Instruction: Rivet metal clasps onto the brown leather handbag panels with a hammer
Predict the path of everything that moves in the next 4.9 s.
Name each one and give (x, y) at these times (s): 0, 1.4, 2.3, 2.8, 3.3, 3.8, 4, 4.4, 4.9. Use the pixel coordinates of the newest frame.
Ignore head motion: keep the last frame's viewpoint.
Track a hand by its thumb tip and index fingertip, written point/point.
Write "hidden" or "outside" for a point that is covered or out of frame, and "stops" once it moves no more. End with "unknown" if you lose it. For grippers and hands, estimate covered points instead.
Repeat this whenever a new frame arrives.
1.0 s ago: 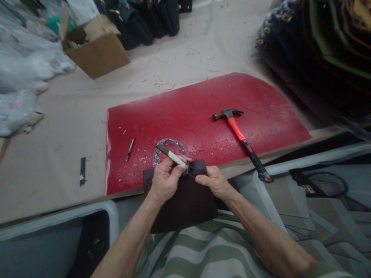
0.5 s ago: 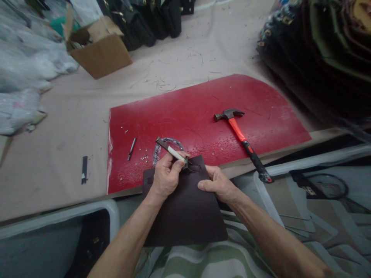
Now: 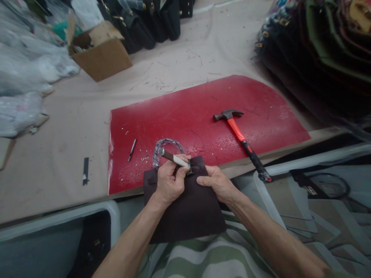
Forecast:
brown leather handbag panel with wrapped handle: (183, 202) (183, 182) (179, 186) (180, 189) (182, 187) (185, 187) (181, 185) (184, 183) (180, 186)
claw hammer with orange and black handle: (241, 138) (241, 138) (281, 112) (245, 130) (226, 139) (229, 144) stops
flat silver pronged punch: (176, 159) (191, 151) (192, 148) (191, 153) (191, 150) (140, 142) (109, 147) (98, 161) (97, 167)
left hand: (185, 165)/(188, 162) (192, 157)/(197, 152) (193, 156)/(196, 155) (193, 157)/(196, 154) (194, 157)/(195, 154) (151, 142)/(154, 141) (124, 150)/(126, 155) (96, 166)/(97, 172) (162, 169)/(161, 165)
right hand: (198, 181)/(191, 173) (214, 160)/(212, 163) (271, 135)/(265, 152) unknown

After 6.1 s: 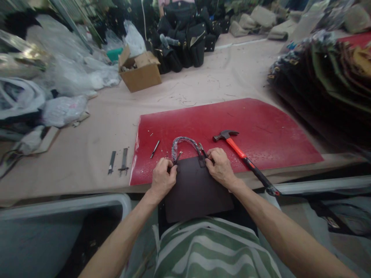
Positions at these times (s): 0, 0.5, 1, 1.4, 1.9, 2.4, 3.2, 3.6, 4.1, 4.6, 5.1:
brown leather handbag panel with wrapped handle: (196, 189) (199, 188) (204, 188) (200, 193) (202, 191) (200, 190) (198, 186) (197, 187) (195, 188) (193, 188) (198, 189)
flat black steel punch: (112, 162) (112, 162) (112, 162) (112, 162) (112, 162) (112, 162) (112, 162) (112, 162) (110, 153) (104, 155) (176, 160)
thin round metal hole punch: (155, 149) (155, 149) (155, 149) (155, 149) (155, 149) (155, 149) (154, 147) (155, 144) (129, 150) stops
left hand: (174, 165)/(172, 169) (171, 162)/(171, 163) (180, 165)/(180, 165) (180, 171)/(181, 169) (180, 166)/(181, 168) (180, 167)/(181, 168) (153, 144)/(149, 148) (157, 148)/(154, 151) (117, 153)/(114, 155) (114, 157)/(113, 161) (181, 163)/(178, 159)
right hand: (208, 159)/(208, 161) (207, 159)/(208, 162) (211, 163)/(208, 153) (199, 179)/(201, 162) (196, 179)/(198, 160) (197, 181)/(199, 162) (199, 175)/(199, 161) (199, 175)/(199, 161) (198, 175)/(198, 159) (197, 178)/(199, 162) (197, 179)/(199, 161)

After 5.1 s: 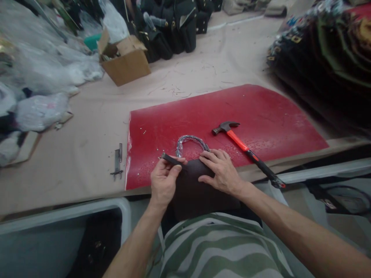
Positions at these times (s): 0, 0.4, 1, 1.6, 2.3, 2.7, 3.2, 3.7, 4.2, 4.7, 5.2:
claw hammer with orange and black handle: (245, 149) (245, 149) (245, 149) (245, 149) (248, 152) (257, 160) (245, 165) (243, 147) stops
flat black steel punch: (173, 161) (185, 168) (187, 170) (190, 168) (193, 167) (193, 168) (194, 168) (193, 168) (186, 168) (191, 168) (197, 166)
left hand: (179, 163)/(176, 159) (187, 169)/(188, 165) (189, 171)/(191, 166) (192, 169)/(194, 165) (194, 170)/(197, 167) (193, 171)/(198, 167) (194, 171)/(198, 167) (194, 171)/(197, 167) (190, 170)/(193, 166) (194, 170)/(197, 166) (198, 168)/(201, 166)
right hand: (198, 178)/(198, 158) (199, 178)/(198, 158) (199, 177)/(199, 158) (200, 177)/(199, 158) (240, 156)/(244, 155) (249, 170)/(259, 180) (243, 175)/(254, 184) (214, 166)/(210, 150) (201, 176)/(200, 160) stops

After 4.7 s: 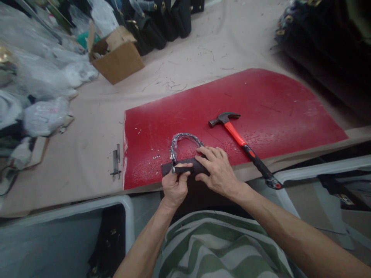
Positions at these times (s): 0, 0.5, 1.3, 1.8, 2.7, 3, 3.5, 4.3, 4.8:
claw hammer with orange and black handle: (242, 144) (242, 144) (256, 136) (268, 172) (239, 139) stops
flat black steel punch: (182, 169) (188, 167) (191, 168) (192, 166) (171, 161) (114, 150) (110, 155) (104, 163) (104, 163)
thin round metal hole punch: (119, 153) (119, 153) (119, 153) (119, 153) (119, 153) (119, 153) (119, 153) (124, 152) (179, 164)
left hand: (187, 170)/(190, 166) (190, 169)/(194, 166) (193, 170)/(196, 166) (193, 170)/(196, 166) (175, 163)/(177, 161) (118, 152)/(121, 153) (105, 153)/(108, 154) (122, 148)/(120, 148) (181, 164)/(180, 163)
right hand: (197, 175)/(194, 158) (198, 173)/(194, 158) (252, 146)/(251, 160) (252, 194)/(267, 202) (196, 175)/(191, 158) (197, 171)/(193, 157) (195, 170)/(193, 155) (195, 176)/(192, 158) (195, 177)/(191, 158)

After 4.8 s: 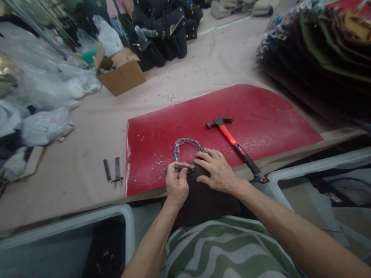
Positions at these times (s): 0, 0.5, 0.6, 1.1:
left hand: (185, 166)/(184, 166) (186, 166)/(183, 166) (187, 166)/(185, 166) (191, 169)/(195, 168)
right hand: (197, 179)/(193, 162) (198, 179)/(194, 162) (198, 179)/(194, 162) (207, 170)/(201, 156)

